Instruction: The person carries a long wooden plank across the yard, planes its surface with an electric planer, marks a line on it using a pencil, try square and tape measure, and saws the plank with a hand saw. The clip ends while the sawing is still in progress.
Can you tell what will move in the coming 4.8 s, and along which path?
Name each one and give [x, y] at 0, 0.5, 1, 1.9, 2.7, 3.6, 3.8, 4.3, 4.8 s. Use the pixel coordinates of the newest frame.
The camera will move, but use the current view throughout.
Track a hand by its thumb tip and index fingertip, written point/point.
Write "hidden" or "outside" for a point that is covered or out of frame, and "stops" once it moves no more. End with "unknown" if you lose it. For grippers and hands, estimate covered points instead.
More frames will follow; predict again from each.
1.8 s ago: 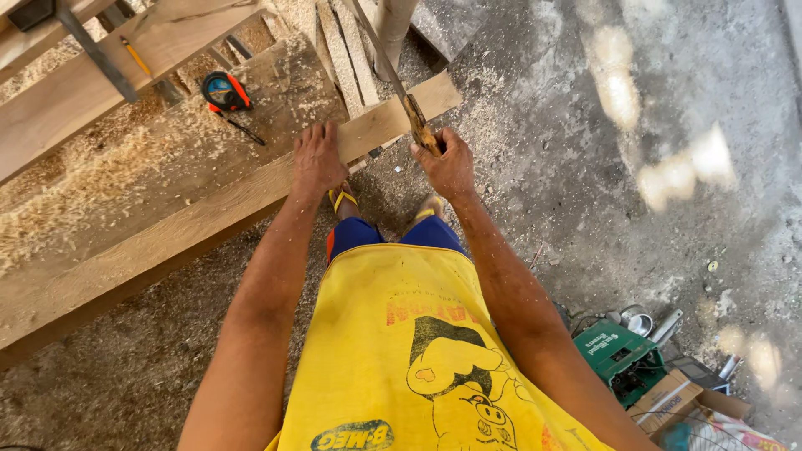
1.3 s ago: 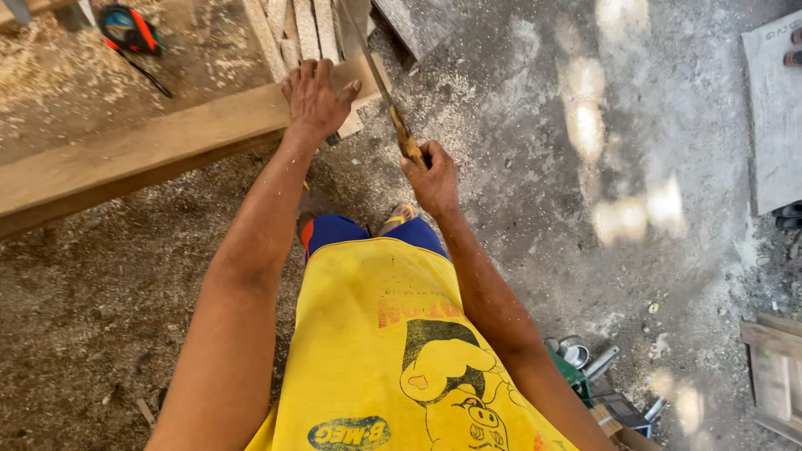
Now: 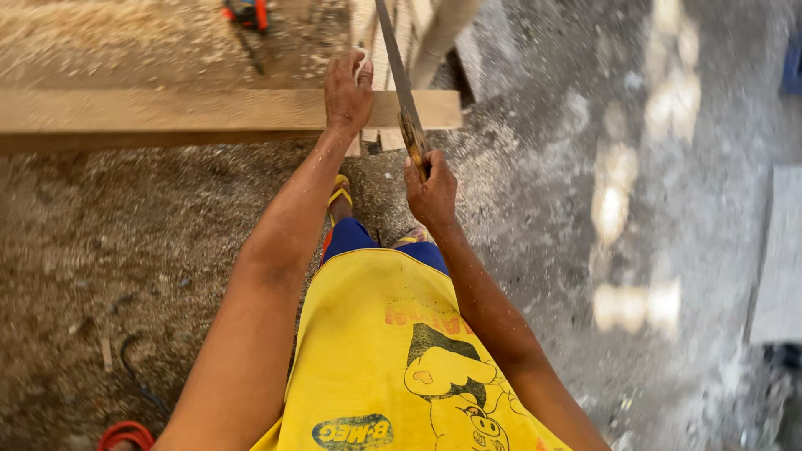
hand saw with wooden handle: [401, 85] [138, 60] [5, 43] outside stops
long wooden plank: [213, 111] [233, 81] [233, 81] outside outside stops
left hand: [376, 62]/[368, 53] [108, 99]/[116, 115] [8, 101]/[27, 115] outside outside outside outside outside outside
right hand: [407, 161]/[422, 167] [201, 120]/[207, 109] [78, 120]/[70, 78] outside outside outside outside outside outside

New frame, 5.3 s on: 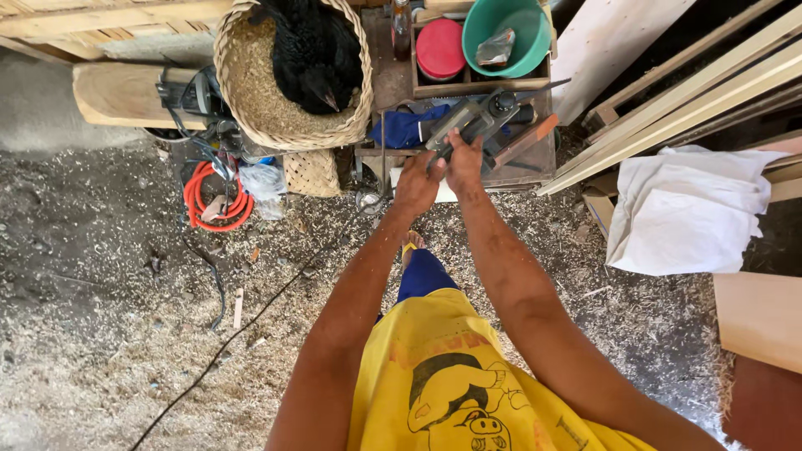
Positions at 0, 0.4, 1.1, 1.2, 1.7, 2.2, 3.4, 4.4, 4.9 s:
dark corded electric planer: [471, 124] [456, 150] outside outside hidden hidden hidden hidden hidden
left hand: [440, 162]/[432, 151] [418, 184]/[406, 173] outside outside outside outside outside outside outside
right hand: [451, 116]/[461, 114] [450, 133]/[473, 135] outside outside outside outside outside outside outside

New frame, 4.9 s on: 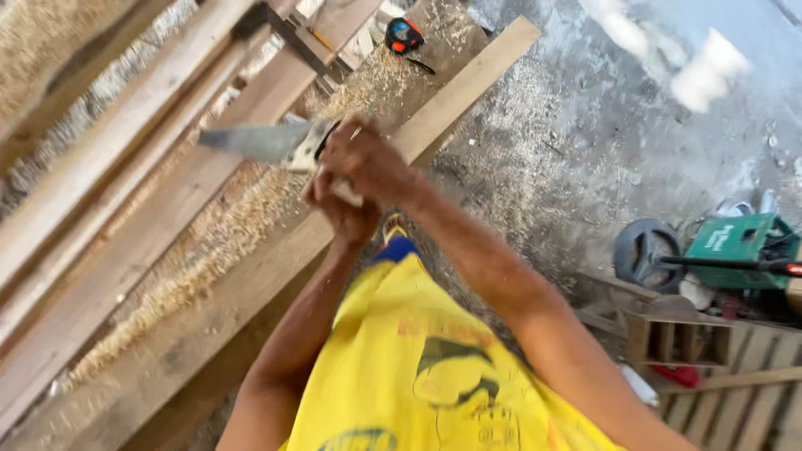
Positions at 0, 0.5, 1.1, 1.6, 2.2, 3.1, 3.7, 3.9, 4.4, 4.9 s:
hand saw with wooden handle: [286, 145] outside outside outside [570, 12] [585, 19] [586, 39] [570, 24] [565, 34] [570, 38]
long wooden plank: [307, 238] [307, 238] [407, 148] [418, 142] [432, 127] [435, 123] [436, 120] [433, 124] [431, 127] [436, 121]
left hand: [365, 183]/[327, 173] [494, 67]/[475, 29] [502, 35]/[491, 52] [500, 45]/[487, 67] [501, 36]/[487, 61] unknown
right hand: [339, 168]/[331, 163] [508, 19]/[509, 17] [575, 51]/[582, 50] [578, 63]/[573, 46] [569, 80]/[566, 57] [586, 92]/[585, 67] [593, 109]/[592, 85] [571, 95]/[571, 69] [573, 104]/[572, 81] [577, 105]/[575, 83]

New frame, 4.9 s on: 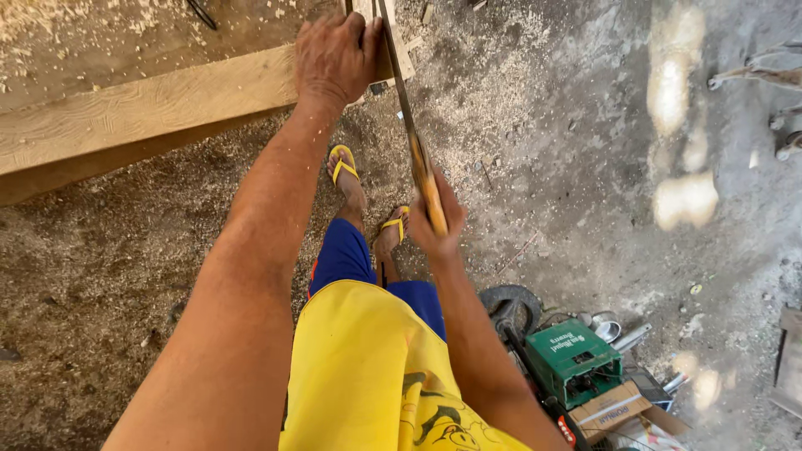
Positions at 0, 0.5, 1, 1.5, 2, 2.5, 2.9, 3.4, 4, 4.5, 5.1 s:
hand saw with wooden handle: [405, 110] [407, 114] [408, 114] [407, 113] [411, 136] [416, 154] [411, 129] [405, 104] [412, 147] [409, 126] [415, 153]
right hand: [421, 190]/[435, 160] [420, 192]/[434, 163] [423, 200]/[438, 171] [424, 197]/[439, 170] [434, 231]/[448, 202] [441, 266]/[453, 235] [429, 221]/[440, 185] [419, 194]/[433, 159] [429, 239]/[443, 212] [423, 218]/[438, 184] [434, 251]/[446, 220]

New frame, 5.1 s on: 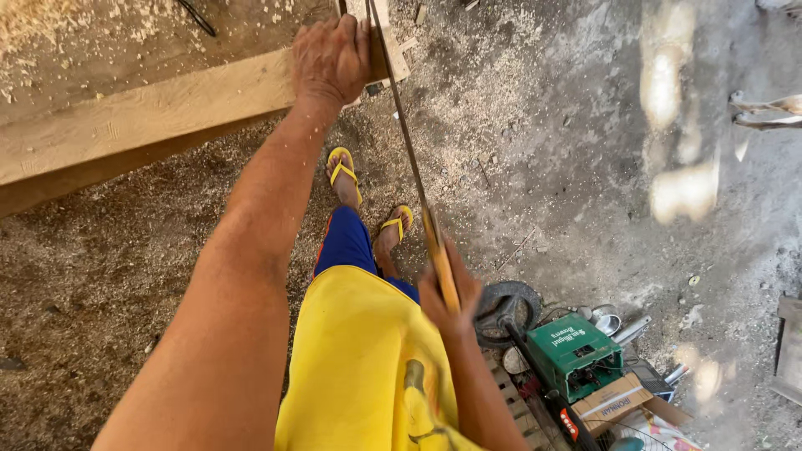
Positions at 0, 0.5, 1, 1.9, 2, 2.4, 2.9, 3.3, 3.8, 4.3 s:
hand saw with wooden handle: [411, 153] [407, 137] [399, 98] [385, 55] [389, 56] [394, 74] [400, 108] [415, 169] [410, 160] [405, 128]
right hand: [432, 249]/[443, 218] [424, 228]/[436, 193] [415, 187]/[429, 151] [398, 140]/[414, 105] [396, 138]/[412, 100] [408, 153]/[419, 117] [415, 200]/[429, 163] [434, 272]/[448, 242] [433, 259]/[446, 226] [425, 218]/[439, 182]

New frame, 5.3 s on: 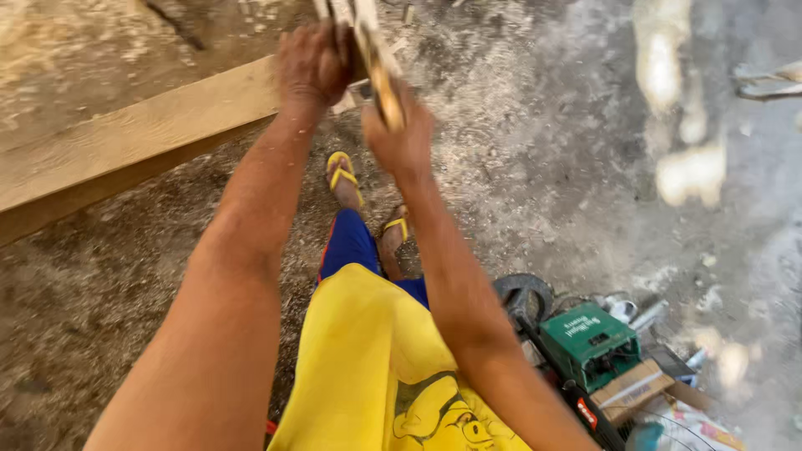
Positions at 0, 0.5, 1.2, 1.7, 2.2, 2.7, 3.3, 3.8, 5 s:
hand saw with wooden handle: [367, 44] [358, 18] [388, 112] [373, 61] [363, 31] [357, 16] [365, 36] [358, 24] [363, 31]
long wooden plank: [186, 115] [172, 120] [184, 114] [192, 111] [178, 117] [168, 116] [182, 118] [175, 115] [184, 115]
right hand: [376, 121]/[389, 84] [367, 89]/[382, 56] [412, 204]/[425, 166] [396, 153]/[403, 121] [372, 109]/[387, 74] [368, 96]/[383, 59] [375, 114]/[388, 78] [370, 101]/[383, 65] [374, 104]/[389, 64]

